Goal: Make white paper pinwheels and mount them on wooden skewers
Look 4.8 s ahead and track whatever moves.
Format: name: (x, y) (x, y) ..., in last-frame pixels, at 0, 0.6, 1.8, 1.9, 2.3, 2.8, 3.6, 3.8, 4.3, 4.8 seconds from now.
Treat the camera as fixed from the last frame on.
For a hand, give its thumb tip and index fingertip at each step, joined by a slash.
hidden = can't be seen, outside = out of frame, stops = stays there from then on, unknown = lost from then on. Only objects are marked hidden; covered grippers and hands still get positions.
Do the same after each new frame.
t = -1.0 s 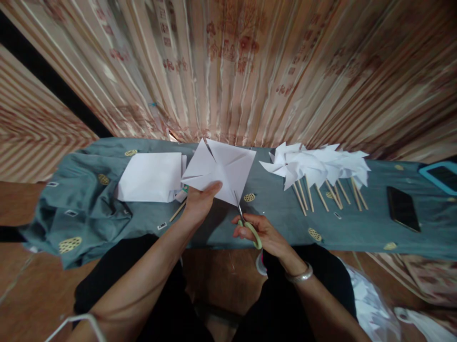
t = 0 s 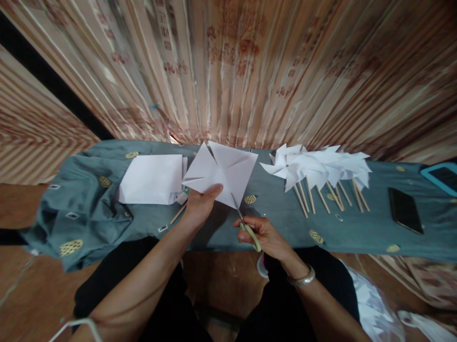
white paper square with diagonal slits: (221, 173) (220, 173) (228, 180) stops
left hand: (224, 185)/(215, 175) (224, 185)/(216, 175) (231, 192)/(225, 185) (230, 192)/(224, 185) (230, 192)/(223, 181) (232, 195)/(226, 188) (233, 195)/(226, 184) (233, 195)/(225, 182) stops

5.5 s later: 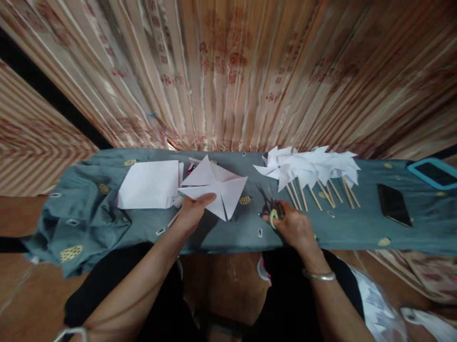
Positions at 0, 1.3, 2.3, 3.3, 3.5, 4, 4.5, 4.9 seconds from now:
white paper square with diagonal slits: (215, 186) (225, 210) (221, 202) stops
green-handled scissors: (271, 210) (234, 230) (227, 205) (225, 203) stops
left hand: (219, 194)/(212, 187) (214, 202)/(211, 198) stops
right hand: (267, 216)/(277, 204) (232, 238)/(230, 220) (227, 216)/(229, 200) (227, 213)/(225, 200) stops

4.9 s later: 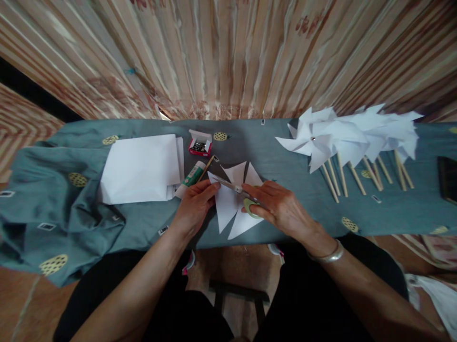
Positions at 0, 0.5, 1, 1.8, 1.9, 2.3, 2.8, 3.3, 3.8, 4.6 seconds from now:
white paper square with diagonal slits: (237, 197) (238, 198) (238, 199) (238, 199) (238, 199) (238, 197) (249, 204) (243, 198) stops
green-handled scissors: (241, 192) (241, 192) (239, 193) (238, 193) (238, 192) (292, 176) (299, 177) (302, 178) (304, 181) (304, 188)
left hand: (226, 184)/(226, 183) (229, 187)/(229, 187) (230, 188)/(229, 188) (229, 188)/(229, 189) (228, 187)/(228, 189) (225, 197)/(210, 168) (233, 208)/(235, 182) (248, 221)/(250, 201) (247, 214)/(246, 192) (246, 218)/(247, 196)
right hand: (247, 207)/(241, 190) (245, 207)/(240, 189) (244, 206)/(239, 189) (243, 204)/(236, 189) (245, 205)/(237, 188) (294, 185)/(296, 168) (298, 186)/(300, 171) (303, 187)/(306, 178) (306, 188)/(309, 188) (235, 174)/(225, 163)

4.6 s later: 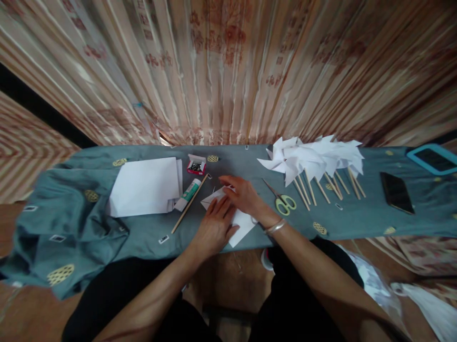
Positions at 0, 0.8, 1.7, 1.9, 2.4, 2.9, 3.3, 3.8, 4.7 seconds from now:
green and white glue stick: (189, 194) (189, 194) (189, 193) (193, 185) (245, 201) (264, 186) (253, 193) (249, 199) (252, 196)
white glue stick cap: (181, 204) (181, 204) hidden hidden (234, 213) (207, 200) (190, 192) stops
left hand: (236, 226)/(237, 207) (237, 225)/(236, 208) (185, 201)/(184, 196) (191, 196)/(191, 190) (235, 221)/(234, 213) (193, 193)/(195, 184) (237, 228)/(242, 212) (240, 232)/(242, 215) (241, 233)/(242, 216)
right hand: (226, 189)/(218, 180) (244, 217)/(241, 212) (224, 218)/(219, 216) (234, 212)/(229, 208) (250, 195)/(243, 194) (268, 180)/(265, 185) (250, 197)/(250, 191) (242, 206)/(243, 198) (243, 203)/(245, 199)

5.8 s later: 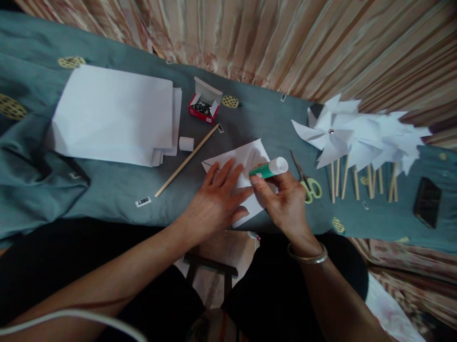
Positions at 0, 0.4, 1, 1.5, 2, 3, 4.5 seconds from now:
green and white glue stick: (267, 170) (264, 172) (261, 174) (264, 176) (265, 175) (281, 162) (260, 174)
white glue stick cap: (186, 143) (186, 143) (186, 143) (186, 143) (186, 143) (186, 143) (222, 178)
left hand: (244, 212)/(251, 191) (244, 212)/(251, 191) (244, 212)/(251, 191) (245, 214)/(252, 192) (245, 213)/(251, 192) (244, 214)/(253, 194) (227, 190)/(227, 169)
right hand: (253, 179)/(256, 175) (251, 180)/(253, 177) (249, 184)/(249, 176) (252, 187)/(253, 179) (253, 186)/(254, 177) (274, 163)/(271, 167) (270, 180)/(264, 169)

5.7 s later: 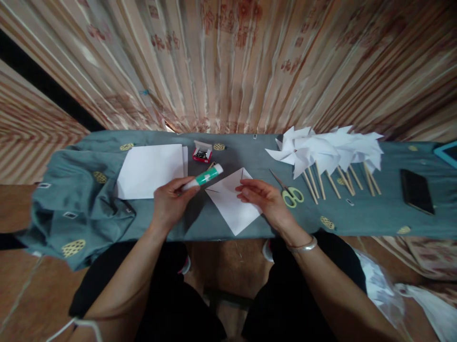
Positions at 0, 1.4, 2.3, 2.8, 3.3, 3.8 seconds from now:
left hand: (200, 188)/(198, 181) (229, 221)/(233, 217) (232, 202)/(233, 204) (233, 201)/(232, 203) (234, 200)/(233, 204) (234, 201)/(236, 202)
right hand: (243, 191)/(241, 184) (248, 228)/(244, 209) (248, 225)/(243, 205) (242, 224)/(239, 202) (241, 221)/(238, 200) (240, 217)/(238, 200)

